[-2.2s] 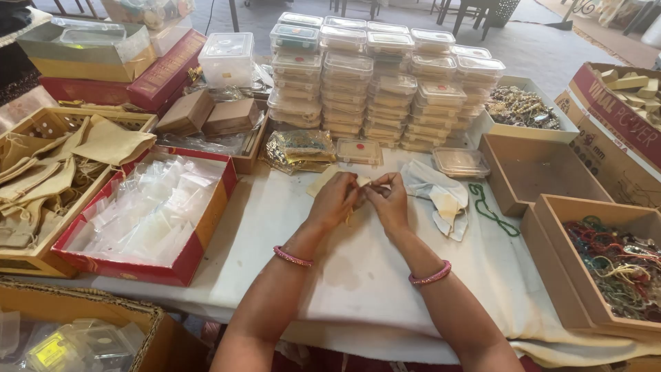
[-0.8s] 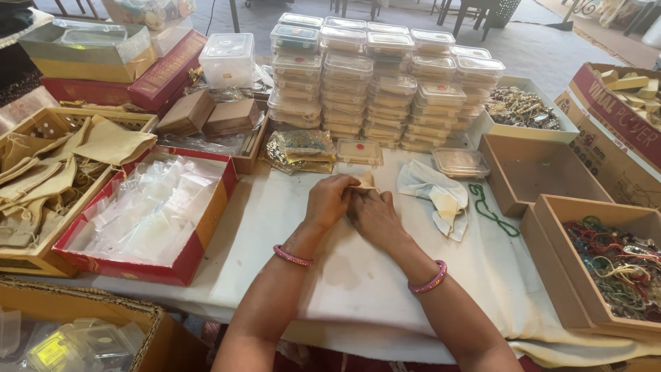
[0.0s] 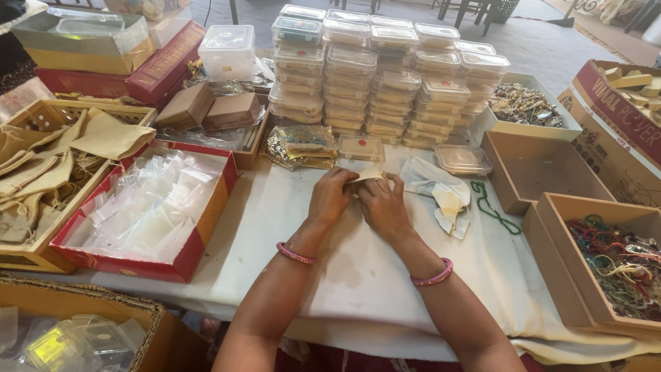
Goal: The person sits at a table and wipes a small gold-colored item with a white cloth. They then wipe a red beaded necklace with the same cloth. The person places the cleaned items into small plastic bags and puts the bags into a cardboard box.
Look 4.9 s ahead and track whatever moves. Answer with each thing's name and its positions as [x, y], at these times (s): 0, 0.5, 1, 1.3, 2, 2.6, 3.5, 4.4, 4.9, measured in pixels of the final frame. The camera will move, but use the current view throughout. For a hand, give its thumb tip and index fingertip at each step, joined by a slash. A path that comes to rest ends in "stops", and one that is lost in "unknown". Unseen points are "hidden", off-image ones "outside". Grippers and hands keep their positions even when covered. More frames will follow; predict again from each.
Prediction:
tan fabric drawstring pouch: [368, 177] [367, 180] [373, 215] [349, 191] [355, 206] [365, 194] [364, 190] [365, 188] [366, 181]
white wiping cloth: [440, 194] [440, 194] [437, 192] [366, 171] [368, 177] [390, 174] [401, 177] [413, 182] [419, 142]
left hand: [352, 183]/[357, 175] [362, 185]/[359, 172] [362, 185]/[354, 186] [339, 175]/[341, 184] [356, 200]/[353, 201] [354, 189]/[344, 201] [363, 203]/[345, 205] [359, 214]/[349, 203] [343, 164]/[354, 173]
right hand: [361, 199]/[358, 189] [395, 177]/[401, 166] [422, 195]/[416, 186] [387, 184]/[370, 175] [372, 192]/[363, 180] [393, 186]/[395, 176] [395, 188]/[386, 167] [396, 182]/[404, 187] [418, 164]/[426, 147]

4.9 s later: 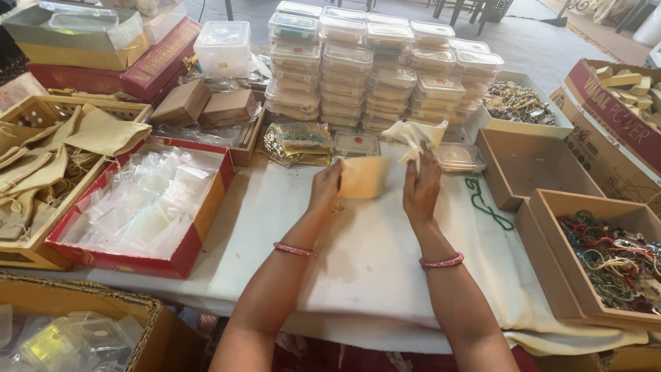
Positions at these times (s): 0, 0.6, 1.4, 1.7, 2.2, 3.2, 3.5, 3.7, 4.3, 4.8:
tan fabric drawstring pouch: [362, 178] [341, 199] [346, 206] [357, 193] [371, 194] [368, 191] [355, 187] [359, 191] [348, 189] [347, 188]
white wiping cloth: [415, 139] [370, 181] [385, 173] [404, 177] [411, 174] [449, 174] [454, 184] stops
left hand: [339, 161]/[350, 170] [339, 164]/[342, 178] [348, 195]/[353, 179] [347, 190]/[343, 176] [353, 189]/[351, 174] [343, 195]/[349, 183] [330, 182]/[335, 165] [344, 196]/[342, 190] [345, 204]/[335, 195] [332, 202]/[319, 195]
right hand: [413, 161]/[421, 145] [373, 204]/[360, 201] [353, 193]/[359, 176] [366, 187]/[378, 173] [397, 189]/[404, 164] [420, 181]/[419, 178] [372, 206]/[368, 190] [386, 193]/[380, 190] [362, 194]/[370, 183] [381, 198]/[376, 193]

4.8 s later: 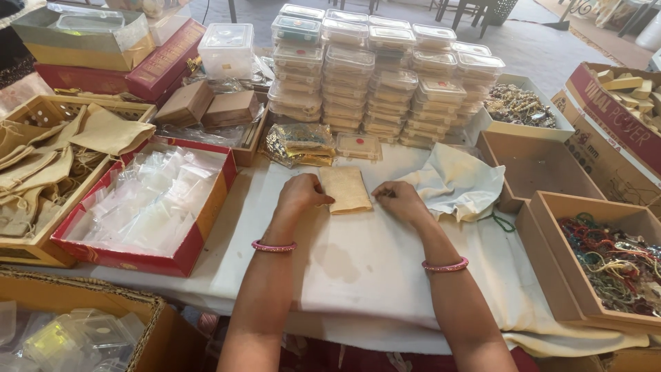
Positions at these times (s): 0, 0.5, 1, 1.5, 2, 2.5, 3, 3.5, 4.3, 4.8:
tan fabric drawstring pouch: [346, 189] [348, 192] [348, 191] [345, 188] [346, 184] [352, 211] [350, 210] [357, 187] [366, 196] [359, 186]
left hand: [332, 203]/[319, 197] [339, 201]/[341, 184] [346, 207]/[343, 185] [343, 205]/[344, 199] [347, 208]/[341, 199] [345, 208]/[341, 202] [345, 202]/[339, 192] [354, 198]/[345, 170] [355, 186]/[350, 179] [360, 185]/[330, 150]
right hand: [380, 199]/[375, 195] [358, 201]/[356, 185] [357, 202]/[357, 199] [358, 205]/[355, 198] [359, 209]/[350, 202] [363, 204]/[356, 202] [363, 204]/[363, 196] [366, 187]/[369, 183] [374, 181]/[372, 183] [371, 174]/[369, 178]

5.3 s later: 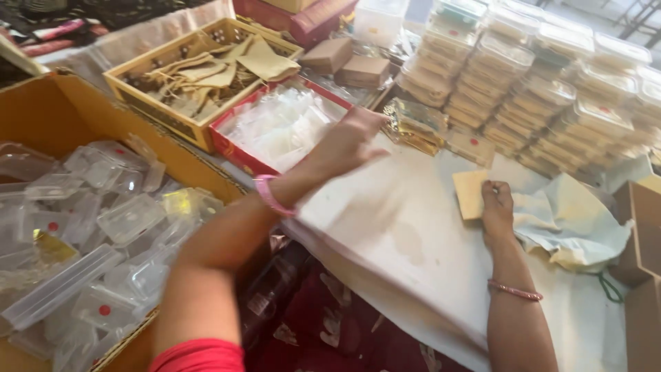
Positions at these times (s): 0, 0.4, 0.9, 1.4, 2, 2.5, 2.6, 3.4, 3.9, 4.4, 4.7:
tan fabric drawstring pouch: [471, 193] [466, 201] [470, 201] [469, 200] [472, 195] [501, 187] [505, 183] [496, 180] [519, 197] stops
clear plastic box with red sticker: hidden hidden hidden hidden [170, 74] [453, 168] [454, 178] [458, 189] [453, 186] [450, 189] [433, 168]
left hand: [388, 153]/[387, 118] [156, 187]/[142, 158] [154, 241]/[133, 203] [153, 229]/[146, 198] [182, 79]/[158, 37] [460, 158]/[457, 150] [456, 163]/[454, 157] [443, 205]/[454, 168] [433, 201]/[452, 170] [449, 177]/[446, 166] [431, 140]/[429, 145]
right hand: [487, 184]/[485, 186] [480, 188]/[480, 190] [485, 189]/[483, 192] [482, 186]/[481, 189] [480, 184]/[478, 187] [509, 191]/[505, 184] [511, 190]/[504, 181] [501, 194]/[497, 187] [476, 194]/[482, 191] [498, 186]/[500, 182] [525, 214]/[551, 209]

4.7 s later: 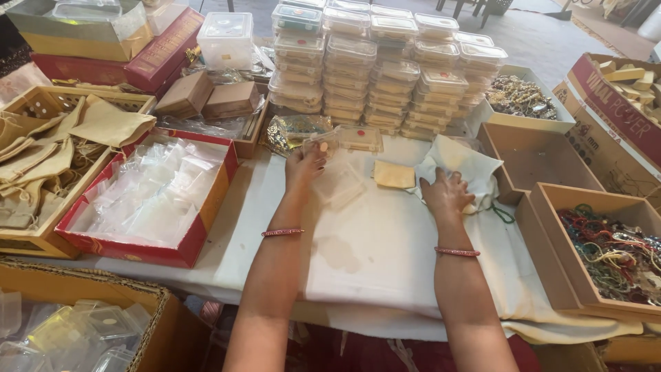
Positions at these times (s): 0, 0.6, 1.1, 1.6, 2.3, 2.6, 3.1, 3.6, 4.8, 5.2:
white wiping cloth: [460, 172] [372, 151] [374, 140] [356, 163] [379, 156] [365, 159] [373, 148] [368, 150] [361, 161] [352, 158]
clear plastic box with red sticker: [330, 170] [353, 184] [357, 190] [349, 187] [360, 188] [351, 194] [352, 179] [356, 184] [353, 189] [346, 187]
left hand: [317, 146]/[318, 150] [348, 151]/[360, 150] [338, 148]/[363, 148] [334, 148]/[359, 153] [344, 149]/[365, 152] [333, 146]/[362, 155] [336, 146]/[362, 143] [337, 146]/[358, 145] [335, 147]/[357, 141] [336, 148]/[361, 149]
right hand: [421, 181]/[438, 168] [363, 185]/[356, 172] [357, 180]/[368, 149] [343, 185]/[342, 170] [371, 170]/[368, 157] [352, 182]/[345, 170] [358, 174]/[367, 145] [362, 169]/[361, 151] [362, 170]/[359, 157] [351, 183]/[345, 168]

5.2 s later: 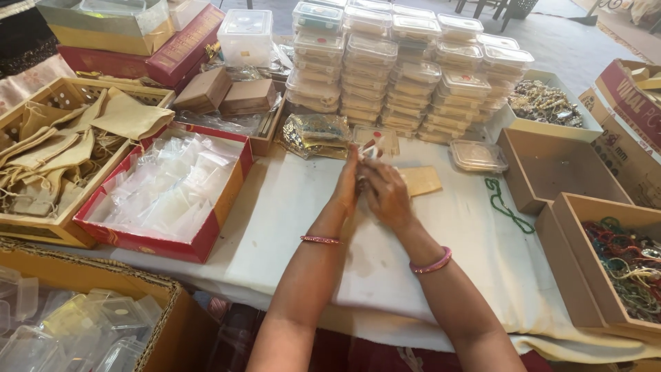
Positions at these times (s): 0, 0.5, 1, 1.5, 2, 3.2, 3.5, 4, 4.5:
white wiping cloth: [369, 157] [364, 169] [364, 164] [373, 168] [409, 179] [392, 152] [394, 153] [365, 164] [372, 157]
clear plastic box with red sticker: [360, 186] [359, 177] [362, 178] [370, 186] [379, 189] [375, 170] [383, 167] [359, 153] [362, 154]
left hand: [352, 147]/[377, 149] [345, 147]/[368, 141] [345, 146]/[377, 148] [354, 149]/[374, 147] [354, 146]/[366, 159] [365, 150]/[393, 147] [370, 154]/[395, 147] [337, 142]/[368, 142] [336, 146]/[367, 144]
right hand: [367, 182]/[362, 167] [361, 187]/[359, 177] [360, 184]/[354, 174] [374, 178]/[375, 170] [422, 155]/[423, 146] [381, 168]/[400, 136] [385, 170]/[398, 136] [354, 185]/[359, 155] [364, 182]/[362, 157]

